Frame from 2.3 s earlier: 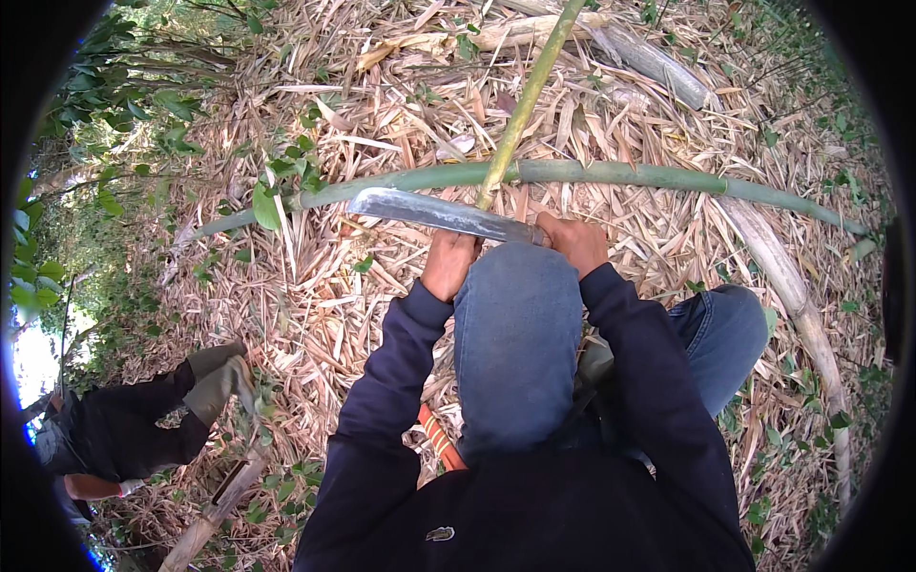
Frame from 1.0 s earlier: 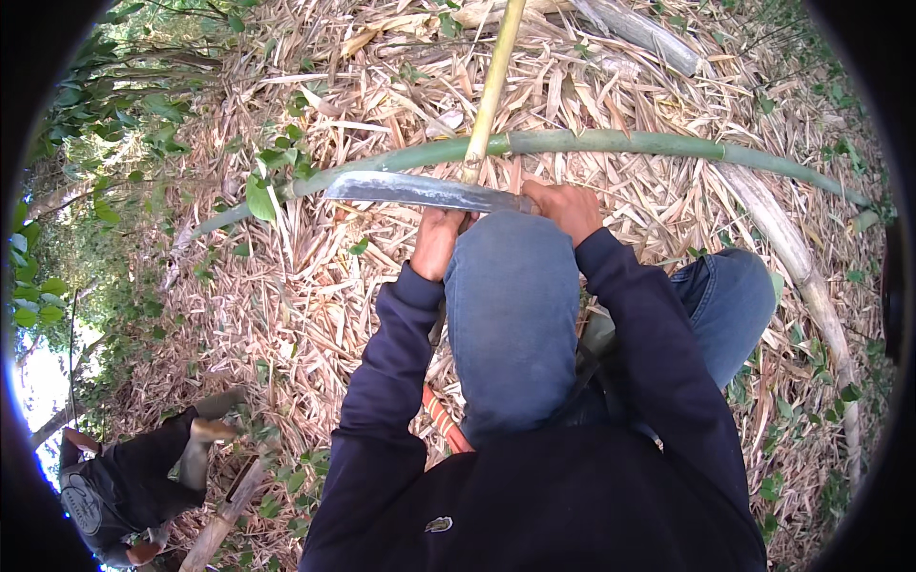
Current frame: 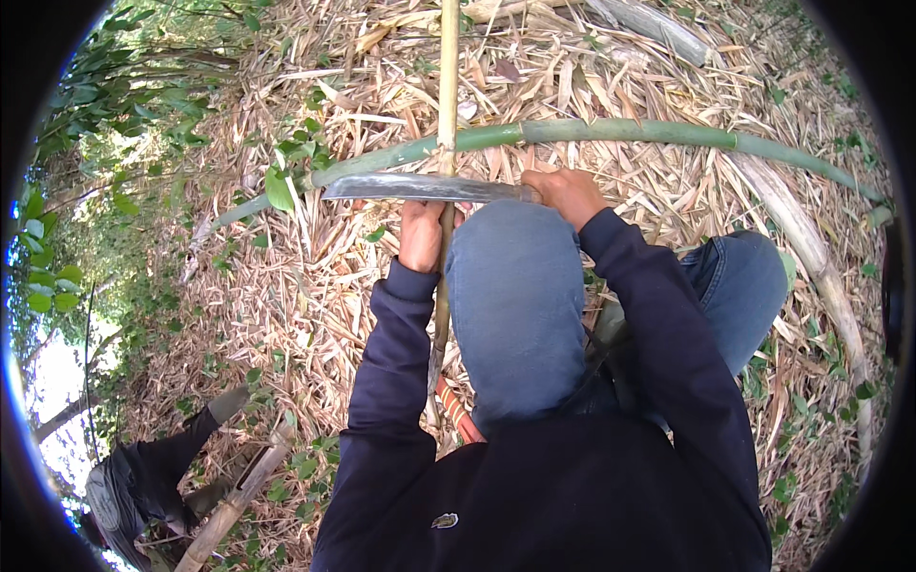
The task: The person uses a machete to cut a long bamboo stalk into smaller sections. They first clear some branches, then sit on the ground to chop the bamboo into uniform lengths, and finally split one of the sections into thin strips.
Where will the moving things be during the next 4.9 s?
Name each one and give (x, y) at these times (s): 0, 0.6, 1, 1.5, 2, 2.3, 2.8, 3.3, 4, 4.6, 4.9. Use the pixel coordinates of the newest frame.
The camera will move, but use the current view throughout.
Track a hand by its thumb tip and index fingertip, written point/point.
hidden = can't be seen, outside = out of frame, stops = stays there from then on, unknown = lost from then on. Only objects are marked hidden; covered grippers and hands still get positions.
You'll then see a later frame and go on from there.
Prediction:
machete: (432, 187) (436, 198) (450, 180) (447, 122) (487, 147) (480, 145) (555, 86) (549, 119) (643, 47) (614, 26) outside
thin yellowish bamboo stick: (447, 157) (460, 143) (467, 124) (445, 234) (431, 249) (420, 252) (452, 201) (505, 186) (241, 111) (319, 70) (312, 78)
left hand: (445, 185)/(455, 188) (455, 204)/(462, 229) (455, 194)/(456, 196) (438, 252)/(432, 236) (395, 281)/(371, 289) (390, 284)/(367, 297) (405, 244)/(380, 249) (399, 251)/(377, 256) (252, 114)/(266, 117) (245, 65)/(258, 59) (179, 91)/(205, 76)
right hand: (533, 195)/(533, 186) (533, 198)/(536, 188) (542, 196)/(529, 184) (545, 160)/(554, 135) (550, 181)/(564, 159) (548, 185)/(563, 164) (601, 143)/(621, 126) (613, 160)/(631, 139) (665, 90)/(679, 77) (645, 77)/(659, 64) (671, 38)/(681, 50)

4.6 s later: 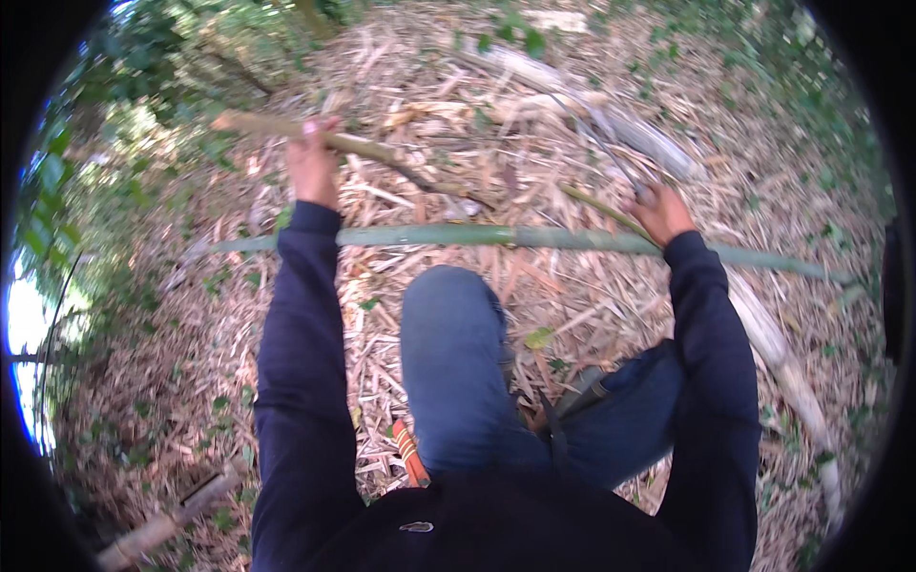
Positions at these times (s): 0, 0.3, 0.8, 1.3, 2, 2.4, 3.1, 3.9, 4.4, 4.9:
machete: (613, 154) (662, 113) (501, 28) (458, 195) (437, 286) (466, 150) (546, 191) (492, 239) (623, 185) (513, 198)
thin yellowish bamboo stick: (365, 149) (359, 155) (328, 153) (341, 146) (403, 168) (340, 190) (394, 217) (410, 203) (417, 218) (428, 212)
left hand: (306, 122)/(315, 119) (245, 122)/(269, 116) (242, 117)/(267, 137) (272, 101)/(293, 127) (388, 133)/(390, 157) (265, 153)/(283, 177) (329, 206)/(344, 225) (355, 188)/(365, 208) (370, 188)/(377, 209) (420, 183)/(414, 187)
right hand: (629, 204)/(644, 190) (655, 175)/(663, 183) outside (467, 246)/(475, 252) (445, 309)/(457, 308) (472, 226)/(480, 231) (514, 215)/(516, 221) (491, 292)/(495, 302) (524, 221)/(530, 220) (516, 252)/(523, 255)

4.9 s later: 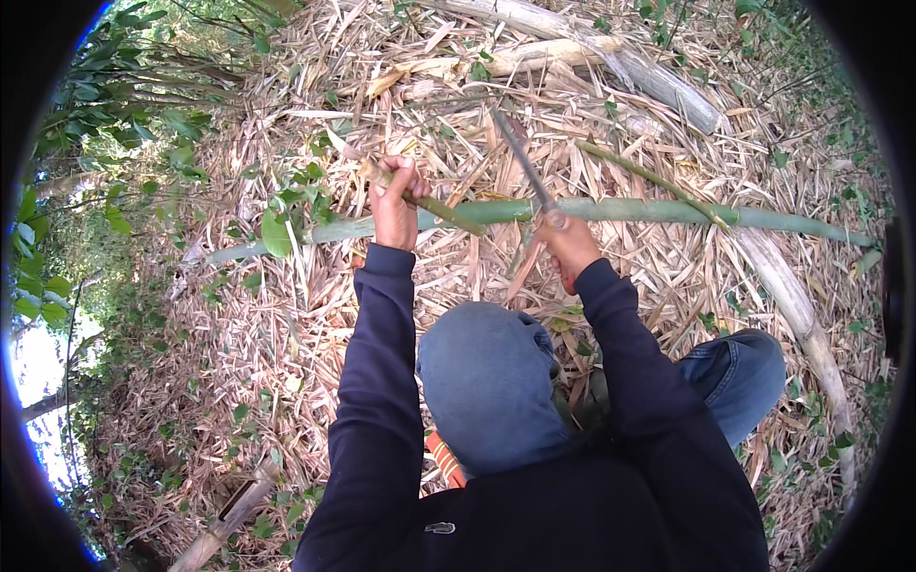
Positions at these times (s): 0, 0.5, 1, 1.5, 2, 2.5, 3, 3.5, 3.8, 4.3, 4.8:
machete: (527, 169) (696, 125) (724, 176) (661, 192) (652, 197) (647, 204) (638, 202) (653, 227) (643, 269) (626, 255) (616, 241)
thin yellowish bamboo stick: (426, 202) (487, 187) (623, 219) (633, 218) (634, 223) (628, 230) (627, 236) (635, 237) (630, 242) (623, 250) (615, 254)
left hand: (410, 167)/(404, 172) (495, 160)/(498, 159) (635, 209)/(626, 207) (642, 231)/(638, 228) (645, 238)/(634, 231) (636, 240)/(638, 232) (626, 246)/(616, 228) (707, 149)/(712, 108) (685, 176)/(692, 138) (660, 155)/(652, 133) (627, 250)/(619, 239)
right hand: (537, 233)/(544, 236) (667, 42)/(680, 73) (714, 279)/(716, 271) (662, 286)/(664, 282) (660, 292)/(660, 285) (657, 291)/(656, 284) (656, 293)/(657, 288) (664, 296)/(669, 289) (647, 313)/(650, 306) (628, 309)/(633, 305) (615, 316)/(616, 318)

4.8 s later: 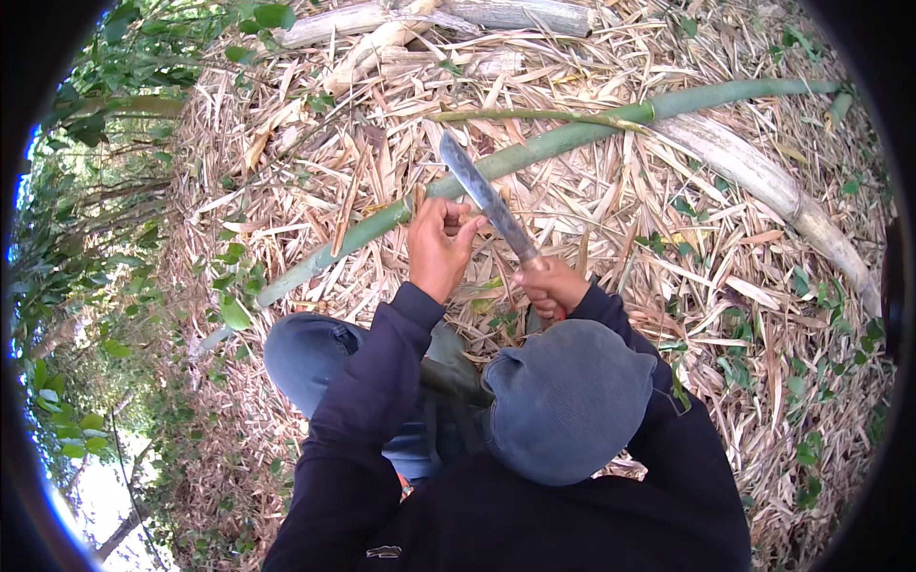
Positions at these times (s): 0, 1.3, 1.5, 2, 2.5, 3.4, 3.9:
machete: (491, 204) (508, 183) (461, 171) (464, 102) (210, 19) (323, 270) (322, 261)
thin yellowish bamboo stick: (465, 229) (454, 237) (422, 225) (417, 125) (203, 139) (302, 296) (311, 306)
left hand: (478, 218)/(464, 211) (393, 235)/(378, 192) (370, 210)/(347, 160) (458, 178)/(469, 176) (216, 172)/(236, 145) (321, 350)/(336, 354) (319, 357)/(337, 363)
right hand: (517, 285)/(525, 284) (537, 257)/(549, 240) (501, 249)/(510, 225) (483, 202)/(486, 186) (354, 53)/(353, 15) (396, 234)/(377, 225) (398, 236)/(385, 223)

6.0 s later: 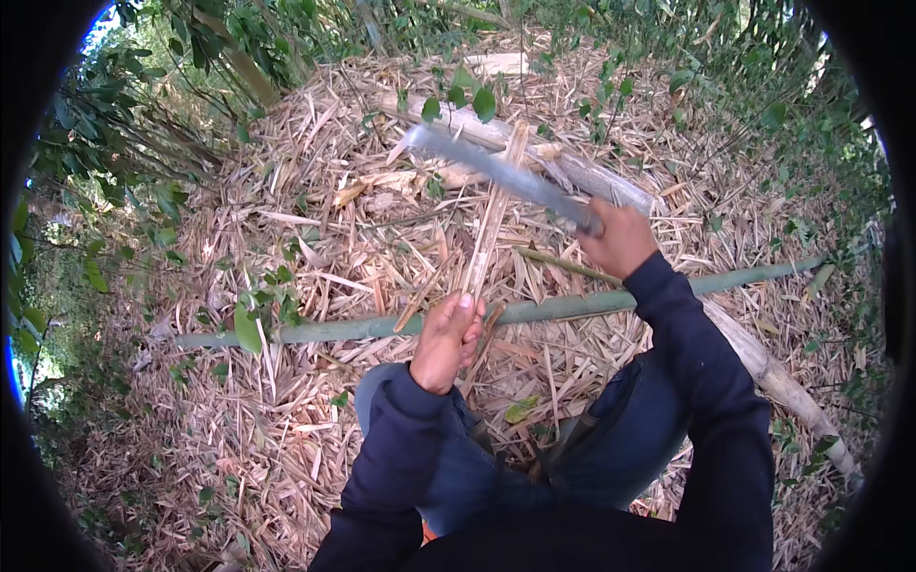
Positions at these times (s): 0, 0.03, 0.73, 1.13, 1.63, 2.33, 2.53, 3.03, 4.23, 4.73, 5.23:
machete: (512, 177) (489, 214) (503, 205) (477, 280) (494, 219) (553, 160) (472, 277) (495, 269) (541, 177) (613, 141) (441, 428)
thin yellowish bamboo stick: (490, 229) (486, 227) (467, 224) (456, 230) (463, 230) (461, 217) (476, 228) (493, 228) (497, 228) (498, 265) outside
left hand: (463, 297)/(478, 315) (462, 297)/(477, 315) (451, 287)/(471, 296) (456, 289)/(469, 285) (455, 288)/(475, 282) (462, 285)/(473, 279) (470, 285)/(481, 299) (481, 285)/(488, 298) (481, 293)/(493, 284) (476, 333)/(486, 341) outside
right hand: (577, 236)/(589, 221) (574, 249)/(584, 233) (583, 251)/(592, 231) (571, 277)/(574, 257) (577, 260)/(583, 243) (606, 237)/(614, 230) (569, 280)/(574, 263) (583, 264)/(588, 247) (591, 227)/(601, 216) (622, 201)/(630, 205) (603, 547)/(619, 479)

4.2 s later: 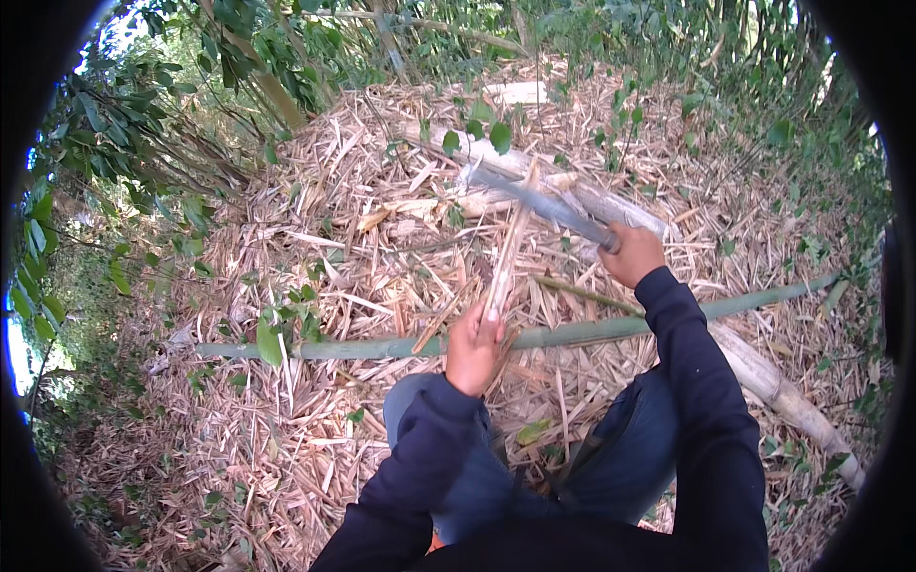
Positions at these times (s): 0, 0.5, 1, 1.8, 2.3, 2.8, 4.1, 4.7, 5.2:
machete: (551, 209) (619, 172) (446, 421) outside hidden hidden (87, 461) (75, 381) (78, 354)
thin yellowish bamboo stick: (508, 257) (510, 293) outside outside hidden hidden (67, 473) (63, 416) (73, 353)
left hand: (492, 318)/(504, 310) (487, 355)/(497, 363) outside outside/(596, 6) unknown
right hand: (598, 256)/(607, 245) (628, 231)/(636, 234) (582, 531)/(603, 475) unknown

